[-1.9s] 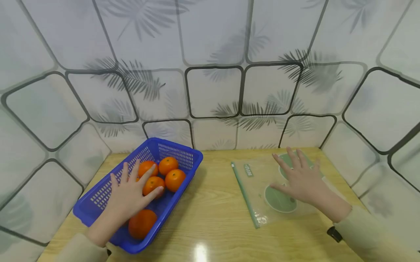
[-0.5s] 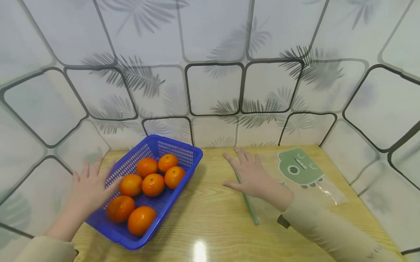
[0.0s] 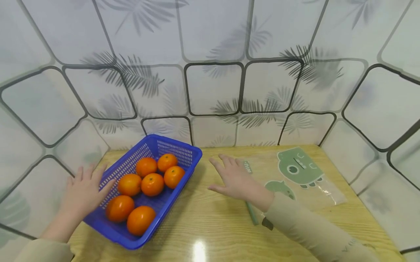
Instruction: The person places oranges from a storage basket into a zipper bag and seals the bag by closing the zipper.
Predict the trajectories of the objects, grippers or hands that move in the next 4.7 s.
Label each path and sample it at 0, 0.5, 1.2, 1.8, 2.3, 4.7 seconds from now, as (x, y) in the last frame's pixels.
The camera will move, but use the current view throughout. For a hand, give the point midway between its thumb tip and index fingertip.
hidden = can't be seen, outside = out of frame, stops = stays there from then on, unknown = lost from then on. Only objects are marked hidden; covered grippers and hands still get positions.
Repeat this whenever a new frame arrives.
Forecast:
blue plastic basket: (142, 192) (142, 192) (142, 192) (141, 191) (141, 189) (141, 183)
orange: (175, 177) (175, 177) (175, 177) (173, 175) (172, 173) (172, 167)
left hand: (111, 172) (107, 176) (101, 179) (97, 182) unknown
right hand: (209, 172) (196, 176) (187, 179) (184, 176) (186, 170) (190, 162)

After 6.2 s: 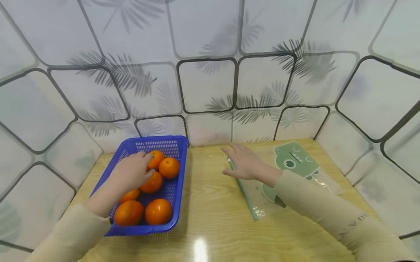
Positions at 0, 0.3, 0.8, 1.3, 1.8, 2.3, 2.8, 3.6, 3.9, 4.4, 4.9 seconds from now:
left hand: (154, 165) (165, 162) (182, 158) (200, 158) (215, 160) (225, 162) (233, 166) (233, 177) (233, 179) (233, 179) (235, 176)
right hand: (222, 159) (227, 159) (235, 161) (242, 165) (248, 170) (250, 173) (251, 177) (247, 181) (247, 183) (247, 188) (251, 183)

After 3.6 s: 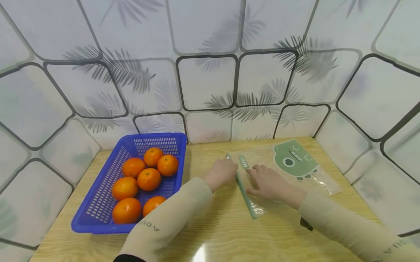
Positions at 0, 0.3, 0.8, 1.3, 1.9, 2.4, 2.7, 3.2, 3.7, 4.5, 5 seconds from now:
clear zipper bag with green dinosaur print: (281, 177) (281, 177) (281, 176) (281, 174) (278, 170) (274, 168) (272, 166) (268, 165) (265, 165) (260, 166) (259, 166)
left hand: (232, 175) (232, 177) (232, 177) (234, 174) (238, 162) (237, 154) (237, 154) (239, 152) (238, 152) (234, 151) (229, 152)
right hand: (246, 179) (245, 181) (245, 187) (250, 181) (248, 170) (247, 164) (246, 160) (243, 157) (239, 156) (235, 153) (236, 153)

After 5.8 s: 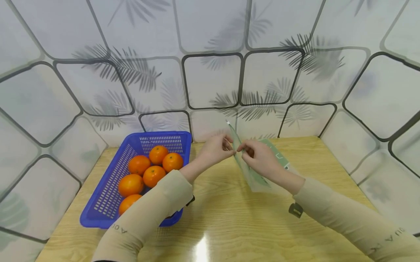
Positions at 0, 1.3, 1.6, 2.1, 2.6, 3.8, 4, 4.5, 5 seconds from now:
clear zipper bag with green dinosaur print: (263, 164) (260, 170) (259, 171) (259, 171) stops
left hand: (234, 148) (226, 155) (221, 160) (213, 166) (215, 165) (210, 164) (209, 165) (212, 164) (208, 160)

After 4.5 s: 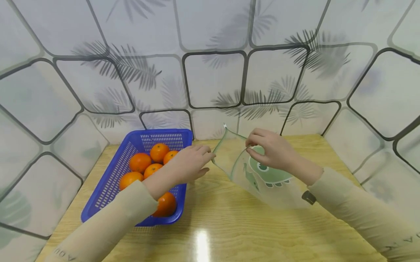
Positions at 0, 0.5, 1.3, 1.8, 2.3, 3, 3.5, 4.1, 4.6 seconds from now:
left hand: (212, 163) (208, 159) (191, 160) (181, 157) (174, 158) (173, 159) (178, 156) (180, 161) (178, 162)

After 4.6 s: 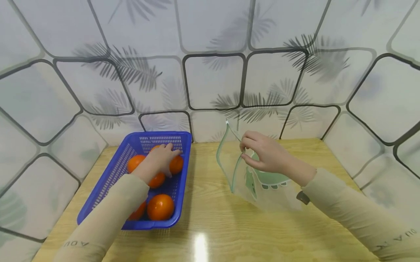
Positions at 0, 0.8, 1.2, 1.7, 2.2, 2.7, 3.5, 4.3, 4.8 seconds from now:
orange: (175, 164) (174, 164) (174, 163) (174, 158) (175, 154) (179, 150) (197, 145) (211, 148) (214, 152)
left hand: (177, 164) (177, 162) (176, 161) (176, 159) (176, 156) (182, 153) (198, 148) (214, 151) (217, 155)

